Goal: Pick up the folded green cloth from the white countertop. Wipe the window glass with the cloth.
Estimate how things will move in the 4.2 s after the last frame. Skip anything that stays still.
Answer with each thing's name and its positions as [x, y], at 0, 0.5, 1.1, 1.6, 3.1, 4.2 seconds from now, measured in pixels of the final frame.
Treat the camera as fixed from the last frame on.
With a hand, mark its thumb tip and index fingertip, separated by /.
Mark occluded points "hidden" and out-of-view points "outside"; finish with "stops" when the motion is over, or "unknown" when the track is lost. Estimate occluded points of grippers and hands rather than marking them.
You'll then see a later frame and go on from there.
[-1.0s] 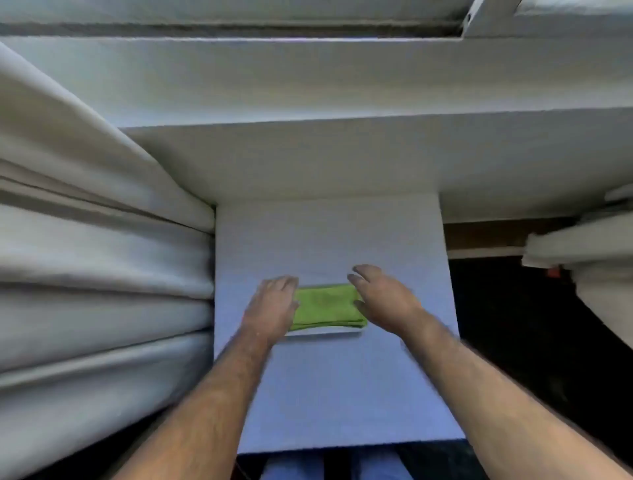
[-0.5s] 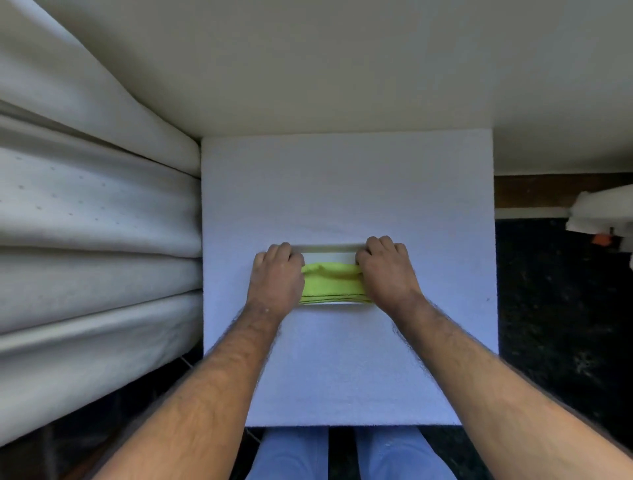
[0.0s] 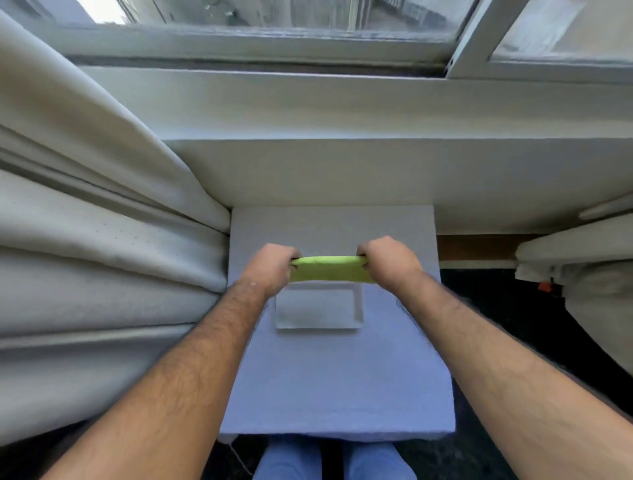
folded green cloth: [330, 268] [330, 40] hidden hidden hidden hidden
left hand: [288, 265]/[299, 263] [217, 25]/[234, 16] unknown
right hand: [377, 262]/[361, 259] [444, 38]/[428, 30] unknown

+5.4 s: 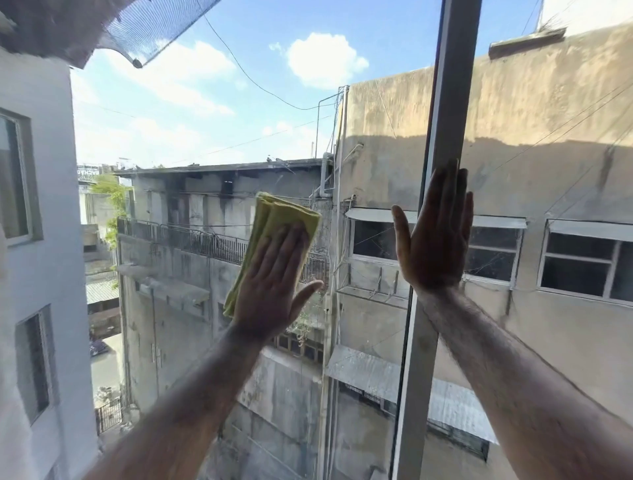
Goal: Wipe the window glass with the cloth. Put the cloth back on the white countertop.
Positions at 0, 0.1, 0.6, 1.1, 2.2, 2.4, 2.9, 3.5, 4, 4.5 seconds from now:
folded green cloth: [273, 257] [242, 221] [246, 254] [297, 209] [313, 224] [311, 225] [316, 213] [288, 410] outside outside
left hand: [318, 276]/[297, 232] [293, 221]/[255, 183] [291, 274]/[268, 229] [340, 253]/[330, 198] [299, 181]/[316, 162] [303, 175]/[316, 156] [274, 165]/[276, 142] [238, 401]/[244, 402] outside outside
right hand: [401, 203]/[450, 168] [400, 203]/[451, 168] [399, 203]/[451, 168] [401, 202]/[452, 169] [403, 201]/[453, 166] [403, 202]/[453, 167] [343, 234]/[374, 189] [332, 398]/[332, 397] outside outside

